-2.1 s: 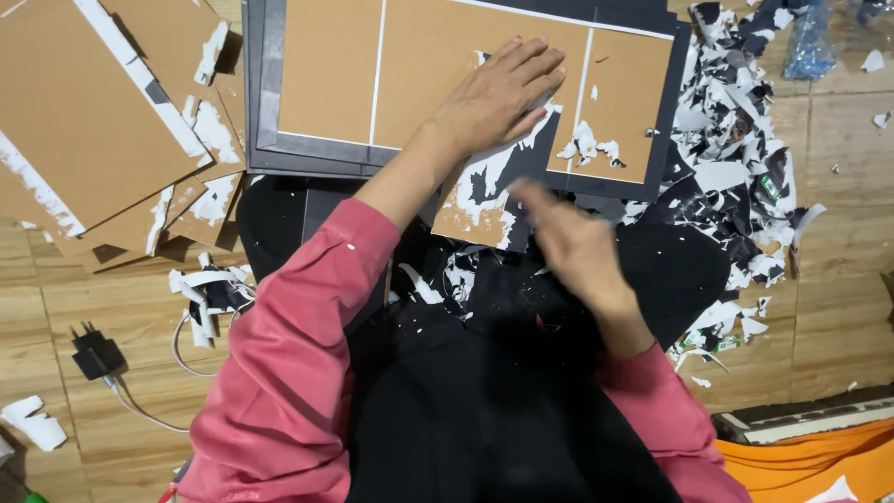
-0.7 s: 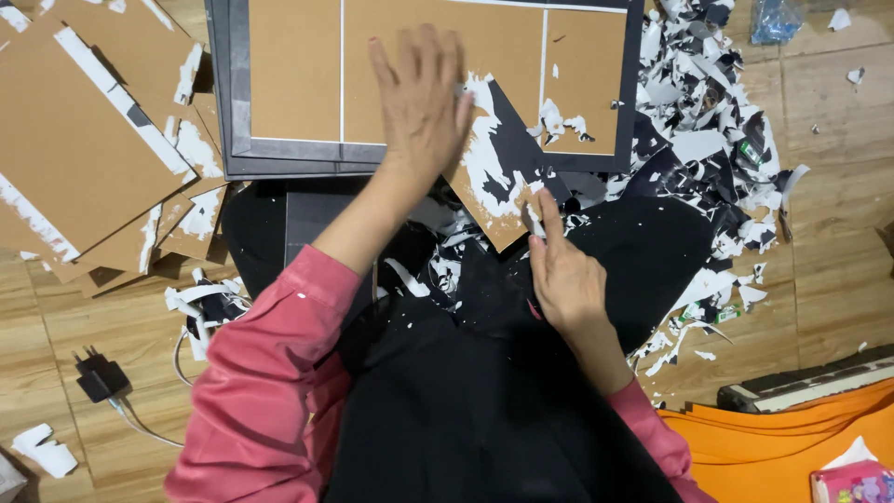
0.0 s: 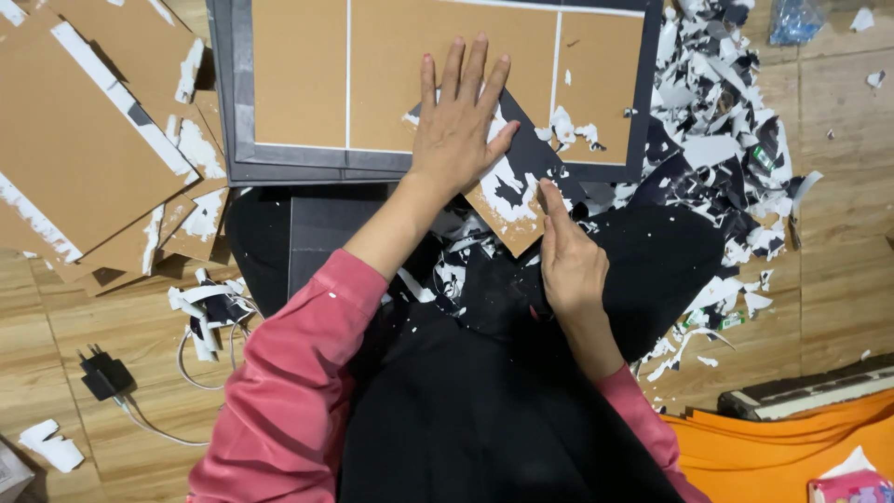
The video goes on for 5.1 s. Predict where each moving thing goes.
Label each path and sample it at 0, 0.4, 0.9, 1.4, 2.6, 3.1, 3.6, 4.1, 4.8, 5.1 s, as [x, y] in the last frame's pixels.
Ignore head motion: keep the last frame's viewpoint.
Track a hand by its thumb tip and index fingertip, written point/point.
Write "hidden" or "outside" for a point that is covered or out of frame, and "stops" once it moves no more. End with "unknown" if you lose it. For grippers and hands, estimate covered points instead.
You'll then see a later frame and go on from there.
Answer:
red utility knife: [550, 233] [553, 241] [557, 249] [560, 249] [559, 267] [566, 273] [564, 263] [566, 260] stops
left hand: [518, 122]/[507, 54] [524, 137]/[528, 72] [525, 146]/[538, 83] [523, 147]/[540, 83] [524, 151]/[545, 90] [526, 144]/[525, 76] [519, 144]/[516, 77] [517, 148]/[518, 81] [518, 155]/[523, 87] [517, 161]/[529, 94]
right hand: [551, 218]/[548, 181] [699, 201]/[717, 156] [549, 256]/[549, 211] [557, 253]/[548, 208] [555, 269]/[556, 232] [559, 273]/[568, 228] [562, 261]/[565, 226] [695, 240]/[715, 198] [575, 254]/[574, 218] [726, 206]/[753, 166]

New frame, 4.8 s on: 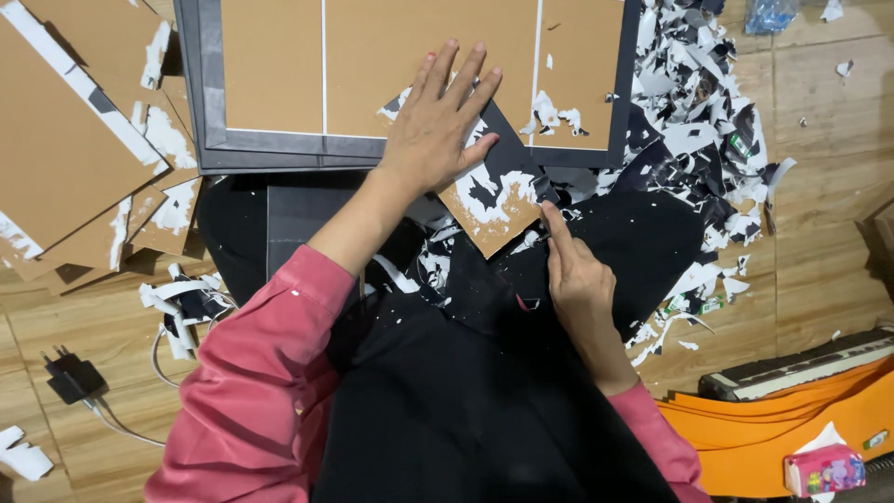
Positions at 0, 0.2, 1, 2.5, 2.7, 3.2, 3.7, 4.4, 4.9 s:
small cardboard piece with torn black and white paper: [468, 165] [467, 164] [477, 161] [460, 188] [446, 191] [537, 212] [529, 136] [425, 81] [410, 92]
red utility knife: [552, 240] [555, 246] [564, 264] [532, 247] [512, 250] [542, 335] [553, 287] [508, 252] [515, 207]
left hand: [500, 140]/[504, 70] [499, 146]/[510, 77] [448, 109]/[452, 37] [282, 171]/[263, 167] [275, 163]/[267, 163] [296, 158]/[266, 161] [306, 176]/[272, 188] [322, 108]/[340, 106] [450, 103]/[459, 38]
right hand: [558, 239]/[557, 202] [706, 186]/[731, 146] [539, 262]/[560, 208] [540, 196]/[547, 180] [501, 208]/[504, 196] [565, 271]/[564, 267] [599, 202]/[604, 215] [485, 177]/[471, 176] [489, 163]/[489, 172]

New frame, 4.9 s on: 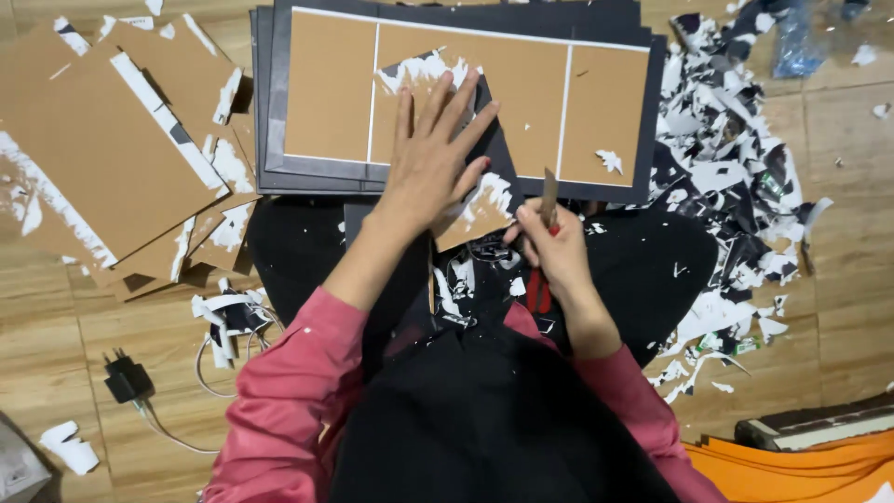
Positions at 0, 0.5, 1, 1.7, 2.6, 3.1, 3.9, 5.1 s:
red utility knife: [542, 254] [553, 263] [549, 277] [548, 266] [555, 275] [558, 280] [596, 237] [552, 257]
left hand: [484, 159]/[495, 106] [507, 140]/[487, 82] [503, 139]/[481, 83] [503, 136]/[480, 78] [510, 150]/[493, 89] [503, 152]/[497, 95] [505, 159]/[507, 104] [516, 175]/[517, 133]
right hand: [518, 213]/[518, 221] [544, 250]/[553, 202] [522, 244]/[525, 209] [527, 239]/[527, 204] [613, 212]/[619, 174] [520, 252]/[522, 212] [585, 228]/[597, 180] [546, 251]/[552, 212]

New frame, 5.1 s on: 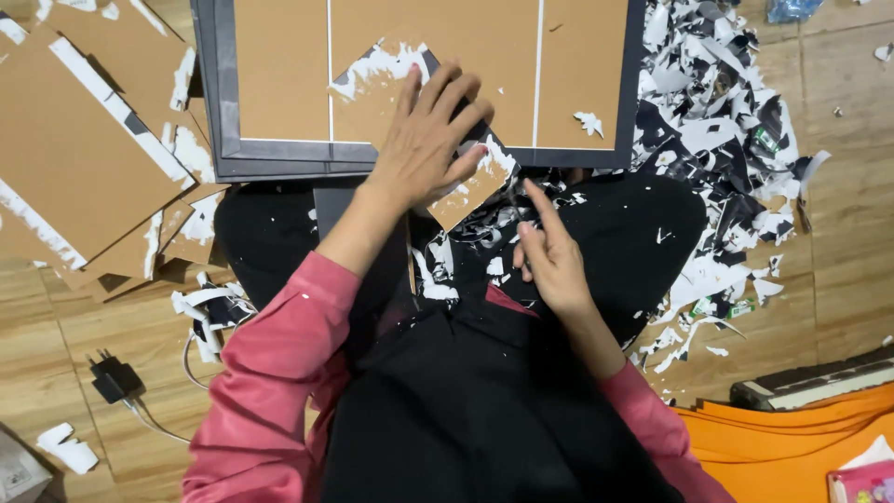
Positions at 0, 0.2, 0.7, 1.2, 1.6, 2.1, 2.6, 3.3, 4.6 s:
small cardboard piece with torn black and white paper: [425, 137] [416, 160] [418, 176] [422, 175] [416, 181] [416, 179] [413, 175] [420, 160] [417, 149]
red utility knife: [531, 232] [528, 233] [522, 213] [517, 199] [522, 216] [527, 237] [517, 222] [527, 240] hidden
left hand: [487, 146]/[486, 100] [485, 134]/[449, 110] [477, 135]/[432, 75] [476, 132]/[429, 74] [480, 145]/[443, 82] [488, 158]/[471, 88] [485, 154]/[471, 86] [491, 171]/[509, 106] [489, 171]/[514, 110]
right hand: [524, 226]/[529, 183] [514, 225]/[520, 180] [513, 211]/[525, 162] [512, 190]/[513, 150] [669, 145]/[692, 89] [518, 235]/[527, 184] [516, 217]/[514, 181] [515, 246]/[515, 197] [564, 200]/[566, 163]

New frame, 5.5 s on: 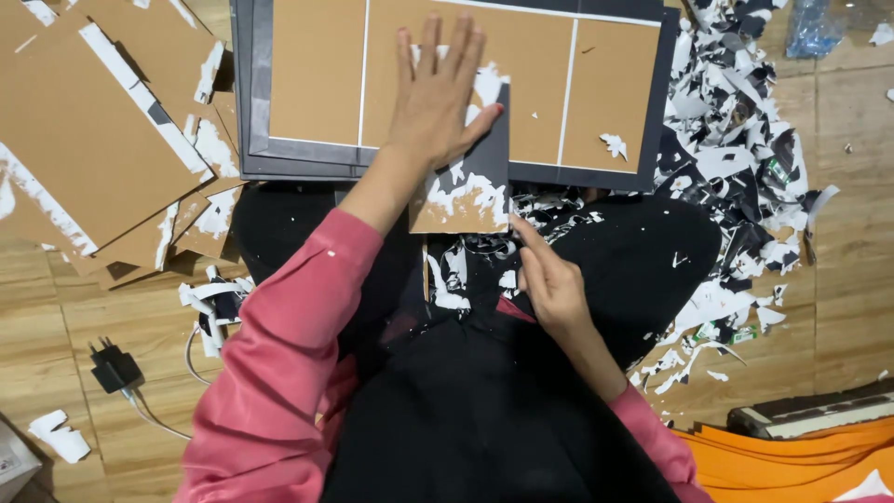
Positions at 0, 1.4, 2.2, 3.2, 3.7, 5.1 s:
red utility knife: [528, 251] [634, 181] [573, 268] [566, 271] [563, 272] [553, 261]
left hand: [502, 107]/[483, 31] [513, 114]/[522, 44] stops
right hand: [534, 250]/[525, 213] [621, 192]/[634, 148] [505, 260]/[472, 224] [559, 190]/[557, 151] [500, 249]/[485, 201] [498, 239]/[478, 199]

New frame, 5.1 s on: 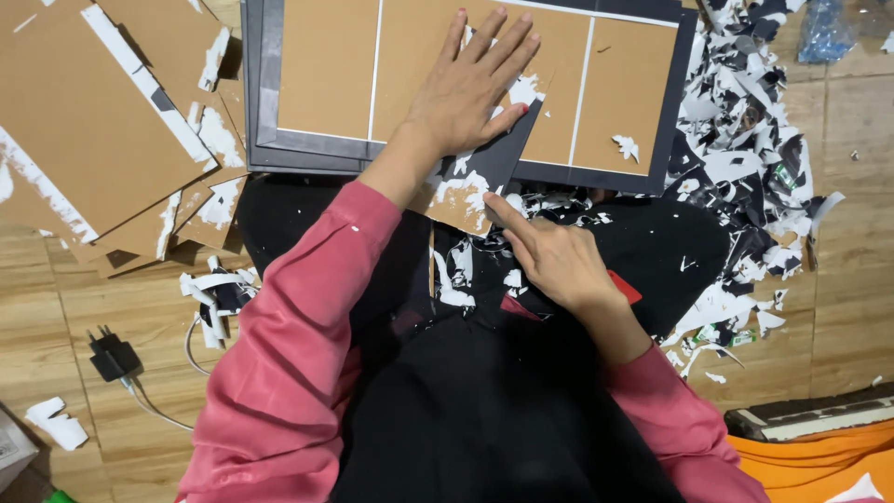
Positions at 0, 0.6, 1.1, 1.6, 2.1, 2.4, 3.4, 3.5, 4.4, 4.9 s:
small cardboard piece with torn black and white paper: [475, 137] [476, 137] [477, 137] [475, 149] [473, 149] [474, 147] [477, 152] [476, 150] [474, 168] [475, 166]
red utility knife: [564, 260] [533, 237] [656, 184] [568, 271] [573, 240] [549, 205] [536, 268] [537, 269] [549, 250] [560, 253]
left hand: [528, 105]/[539, 36] [528, 109]/[539, 39] [529, 103]/[535, 32] [513, 102]/[515, 40] [509, 100]/[510, 38] [509, 99]/[512, 38] [515, 100]/[516, 45] [514, 100]/[516, 45] [489, 110]/[466, 49] [488, 110]/[465, 51]
right hand: [508, 236]/[490, 195] [524, 238]/[519, 188] [646, 180]/[660, 140] [507, 251]/[495, 200] [506, 226]/[478, 192] [537, 200]/[523, 158] [529, 271]/[533, 216] [530, 273]/[534, 220] [548, 242]/[544, 206] [547, 248]/[551, 206]

